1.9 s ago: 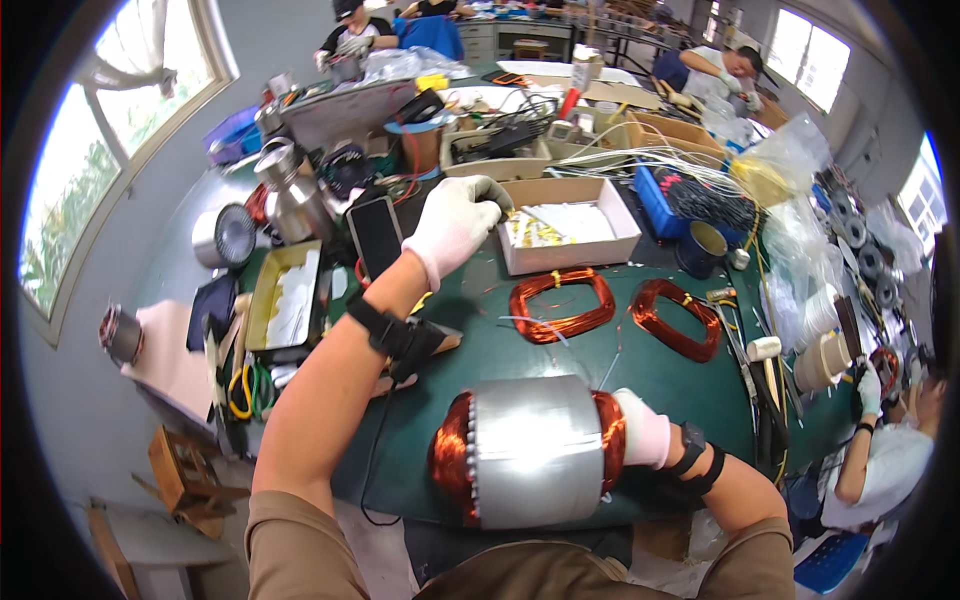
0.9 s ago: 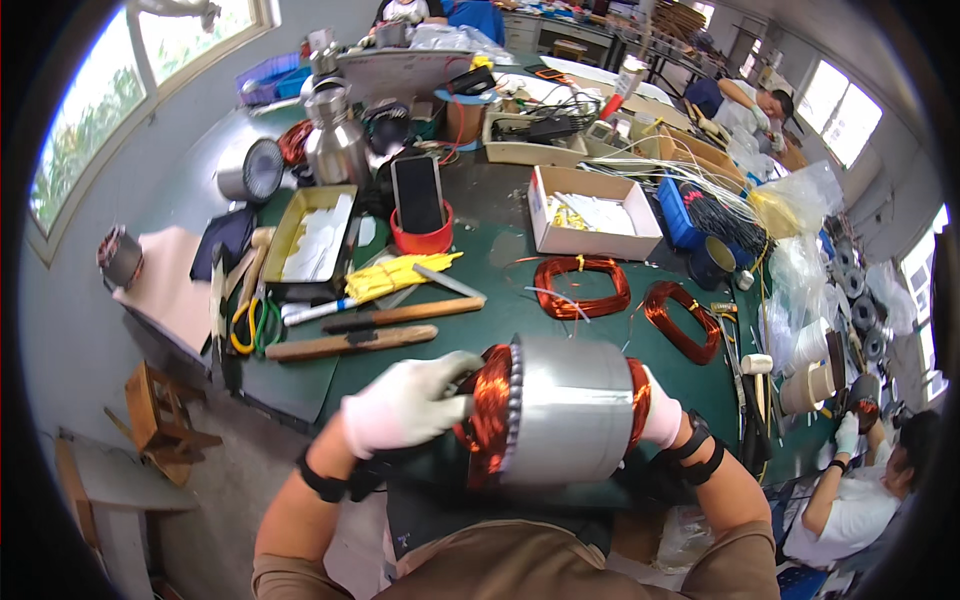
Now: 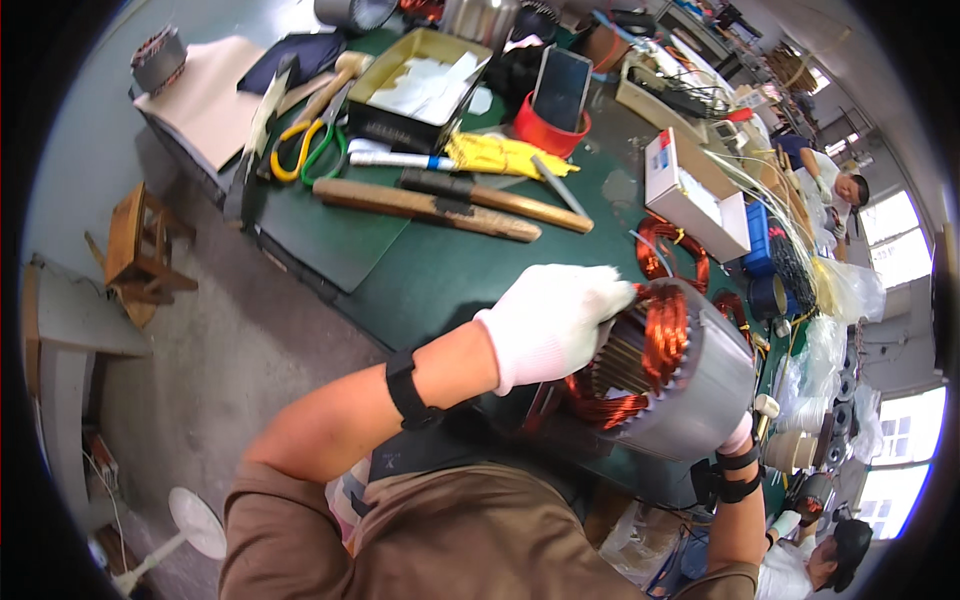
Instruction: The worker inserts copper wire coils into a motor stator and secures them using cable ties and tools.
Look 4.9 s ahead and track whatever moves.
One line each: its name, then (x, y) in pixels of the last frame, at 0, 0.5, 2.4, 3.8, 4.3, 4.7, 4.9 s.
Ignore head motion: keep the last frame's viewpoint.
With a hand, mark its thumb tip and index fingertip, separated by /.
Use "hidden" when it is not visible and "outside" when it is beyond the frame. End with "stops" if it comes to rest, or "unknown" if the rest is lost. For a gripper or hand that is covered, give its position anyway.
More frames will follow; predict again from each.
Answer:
steel motor stator with copper windings: (672, 367) (671, 381) (673, 379) (669, 378) (629, 380) (615, 363) (609, 341)
left hand: (605, 321)/(618, 304) (589, 350)/(615, 341) (589, 340)/(608, 321) (590, 340)/(600, 330) (558, 344)/(588, 322) (575, 335)/(597, 318) (565, 289)/(570, 258)
right hand: (623, 393)/(620, 368) (624, 399)/(621, 378) (664, 407)/(662, 391) (696, 391)/(696, 378) (684, 367)/(691, 330) (677, 354)/(692, 329) (686, 347)/(702, 307)

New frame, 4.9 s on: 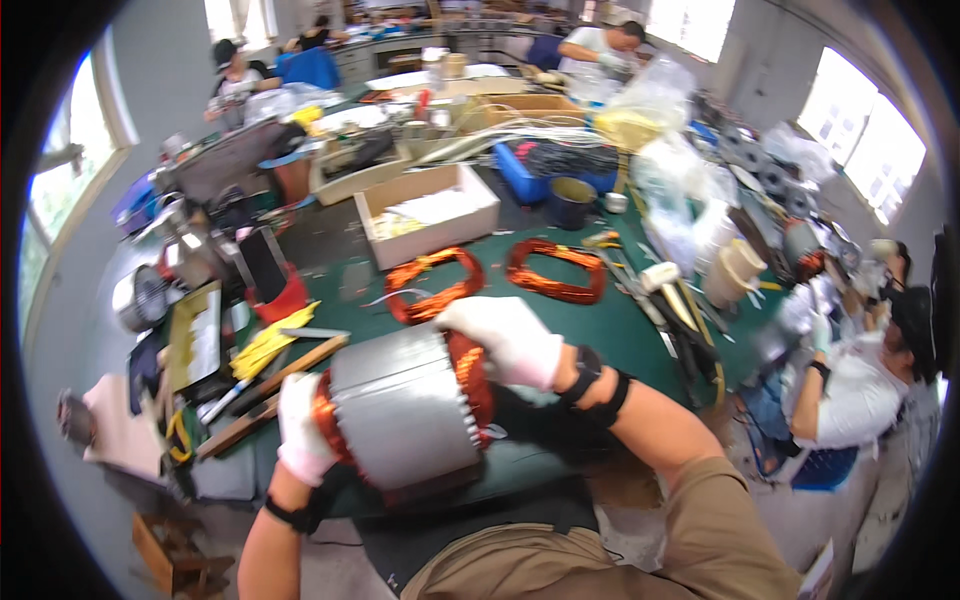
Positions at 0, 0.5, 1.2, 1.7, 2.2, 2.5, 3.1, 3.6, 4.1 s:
steel motor stator with copper windings: (402, 408) (436, 385) (444, 380) (433, 383) (428, 390) (423, 388) stops
left hand: (350, 401)/(343, 377) (370, 392)/(362, 389) (378, 381)/(368, 379) (394, 379)/(386, 372) (389, 376)/(384, 363) (385, 375)/(384, 357) (387, 387)/(384, 378) (382, 378)/(379, 343) (385, 380)/(381, 349)
right hand: (476, 353)/(437, 324) (642, 310)/(645, 291) (706, 353)/(699, 332) (577, 381)/(550, 370) (582, 387)/(573, 378) (610, 374)/(607, 363) (615, 365)/(605, 356) (635, 369)/(630, 354) (559, 379)/(543, 344)

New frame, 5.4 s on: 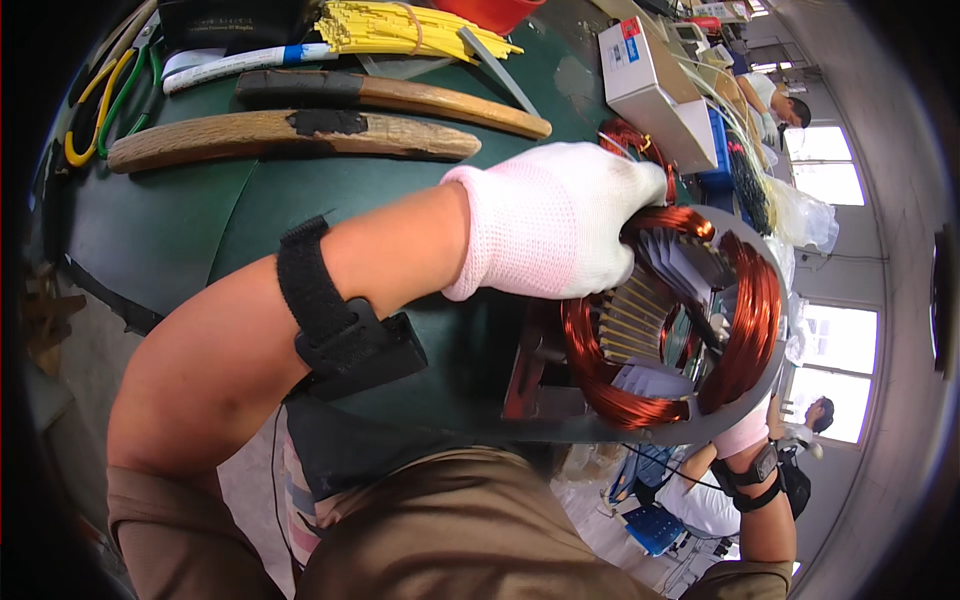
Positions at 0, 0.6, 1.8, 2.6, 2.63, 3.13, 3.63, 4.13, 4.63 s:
steel motor stator with copper windings: (682, 322) (683, 325) (685, 324) (684, 324) (682, 324) (679, 322) (652, 335) (637, 323) (583, 317)
left hand: (615, 249)/(633, 208) (618, 245)/(634, 204) (622, 236)/(636, 210) (620, 238)/(639, 207) (619, 237)/(636, 207) (611, 241)/(626, 211) (588, 279)/(608, 201) (643, 263)/(620, 212) (506, 146)/(512, 153)
right hand: (695, 385)/(722, 340) (712, 403)/(723, 375) (717, 393)/(720, 377) (726, 404)/(726, 374) (725, 399)/(725, 369) (706, 364)/(711, 323) (702, 362)/(716, 335) (637, 304)/(643, 284) (703, 229)/(663, 232)

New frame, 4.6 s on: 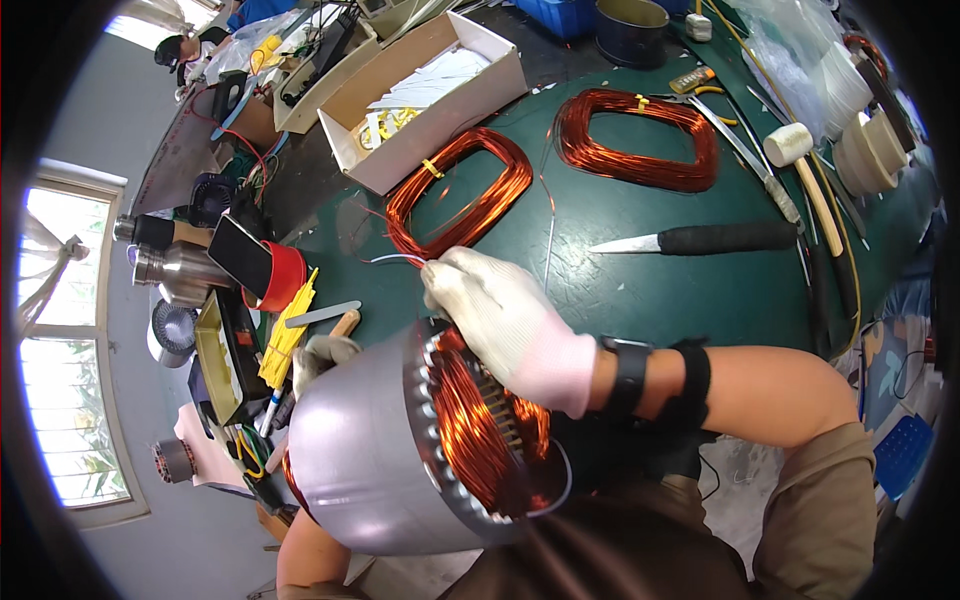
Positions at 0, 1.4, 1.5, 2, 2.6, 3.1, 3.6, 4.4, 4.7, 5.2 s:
steel motor stator with copper windings: (413, 438) (399, 425) (402, 427) (395, 397) (411, 394) (406, 418) (389, 471) (371, 458) (378, 403) (433, 401)
flat steel blade tool with taped grip: (749, 163) (749, 163) (749, 163) (749, 163) (741, 155) (614, 376) (581, 372) (476, 406) (504, 310) (557, 115)
left hand: (335, 373)/(350, 359) (395, 423)/(407, 402) (399, 403)/(412, 383) (377, 432)/(395, 407) (387, 416)/(386, 386) (383, 508)/(377, 485) (383, 500)/(380, 478) (383, 510)/(378, 492) (365, 469)/(358, 449) (377, 462)/(371, 448)
right hand: (434, 272)/(440, 299) (498, 371)/(511, 348) (494, 366)/(504, 346) (643, 373)/(638, 334) (768, 192)/(774, 175) (694, 374)/(653, 370) (648, 377)/(617, 370) (504, 411)/(513, 380) (528, 409)/(526, 387) (662, 128)/(608, 114)

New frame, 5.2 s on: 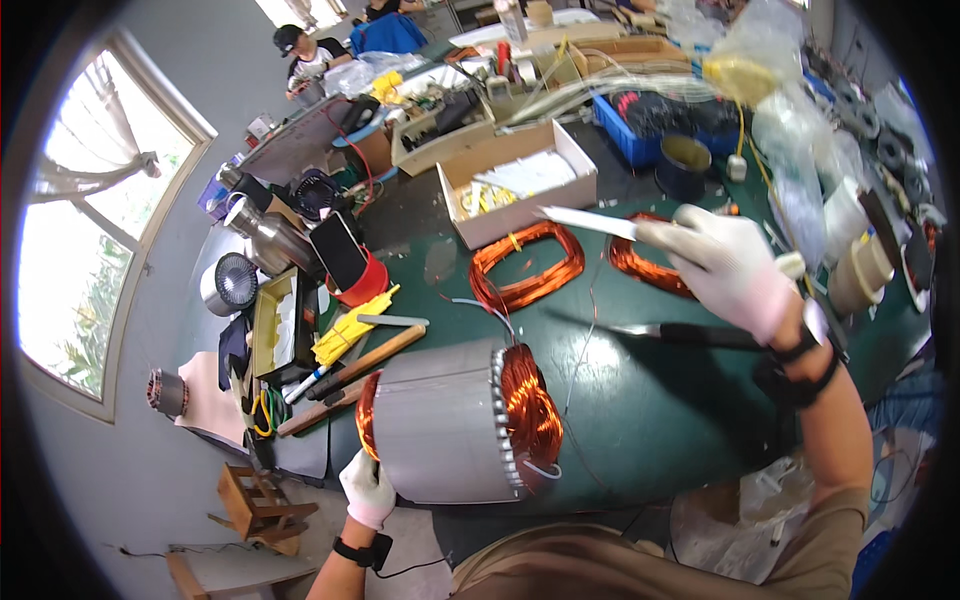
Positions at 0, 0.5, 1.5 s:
steel motor stator with copper windings: (453, 423) (470, 418) (439, 408)
flat steel blade tool with taped grip: (615, 226) (659, 335) (678, 365)
left hand: (386, 458)/(386, 444) (385, 457)/(387, 445) (429, 405)/(429, 373)
right hand: (679, 248)/(646, 233) (635, 354)/(644, 337) (764, 375)/(782, 350)

